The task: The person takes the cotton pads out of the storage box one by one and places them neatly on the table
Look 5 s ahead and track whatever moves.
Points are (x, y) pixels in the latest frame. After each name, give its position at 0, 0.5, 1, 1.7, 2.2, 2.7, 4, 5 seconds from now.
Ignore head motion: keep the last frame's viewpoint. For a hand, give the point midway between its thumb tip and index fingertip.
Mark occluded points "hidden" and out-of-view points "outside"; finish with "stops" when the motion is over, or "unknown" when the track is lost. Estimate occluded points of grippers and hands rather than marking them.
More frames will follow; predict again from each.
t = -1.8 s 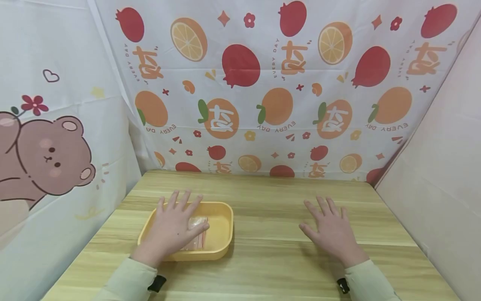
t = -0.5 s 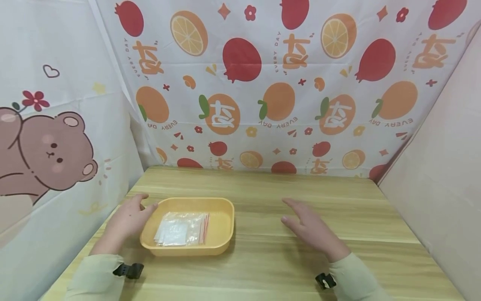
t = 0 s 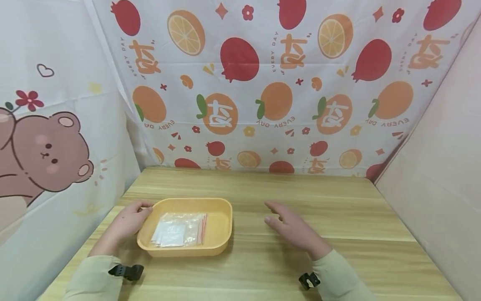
clear zip bag with white cotton pad: (182, 231) (182, 231) (182, 231) (182, 231) (182, 231) (179, 229) (175, 229) (191, 217)
right hand: (252, 210) (230, 204) (203, 204) (184, 209) (180, 212) (180, 213) (170, 238) (183, 199)

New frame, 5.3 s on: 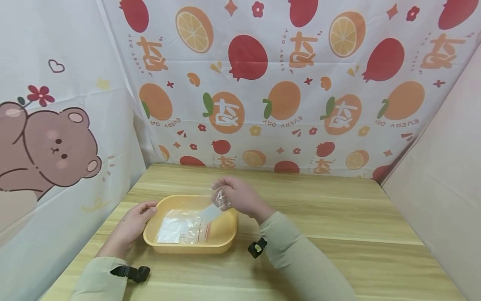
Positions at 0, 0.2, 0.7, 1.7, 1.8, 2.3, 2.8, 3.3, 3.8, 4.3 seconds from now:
clear zip bag with white cotton pad: (216, 207) (225, 205) (255, 222) (253, 233) (253, 233) (253, 238) stops
right hand: (203, 191) (214, 189) (237, 202) (235, 219) (234, 217) (232, 212) (229, 203) (219, 199) (206, 204) (191, 214)

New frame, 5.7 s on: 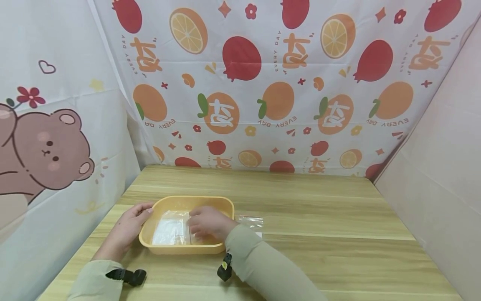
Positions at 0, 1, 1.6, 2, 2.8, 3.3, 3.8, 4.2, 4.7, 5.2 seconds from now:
clear zip bag with white cotton pad: (174, 230) (174, 231) (184, 223) (211, 212) (262, 222) (280, 240) (281, 238) (277, 235) stops
right hand: (174, 223) (169, 231) (173, 207) (192, 195) (241, 204) (258, 226) (260, 221) (258, 221) (256, 218) (256, 214)

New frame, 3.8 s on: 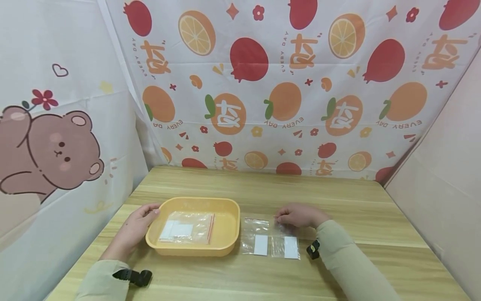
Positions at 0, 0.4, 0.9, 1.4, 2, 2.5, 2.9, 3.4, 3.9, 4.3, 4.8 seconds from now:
right hand: (265, 223) (264, 223) (262, 220) (262, 215) (248, 202) (227, 203) (206, 207) (193, 210) stops

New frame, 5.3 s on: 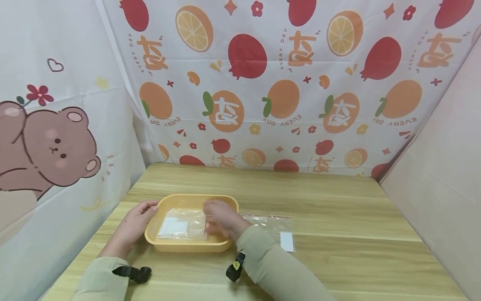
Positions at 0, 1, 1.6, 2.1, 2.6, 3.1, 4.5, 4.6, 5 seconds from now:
clear zip bag with white cotton pad: (186, 225) (185, 224) (184, 226) (188, 218) (207, 206) (254, 204) (308, 235) stops
right hand: (189, 209) (189, 229) (184, 223) (179, 205) (196, 194) (242, 190) (287, 223) stops

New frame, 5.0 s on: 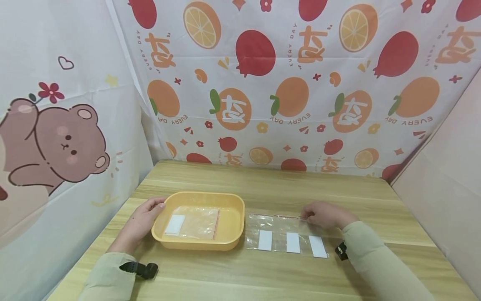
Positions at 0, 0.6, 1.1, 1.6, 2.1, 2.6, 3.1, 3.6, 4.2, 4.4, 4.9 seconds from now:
right hand: (294, 221) (295, 219) (299, 220) (297, 219) (270, 207) (239, 200) (210, 197) (200, 204) (195, 209) (189, 216) (186, 226)

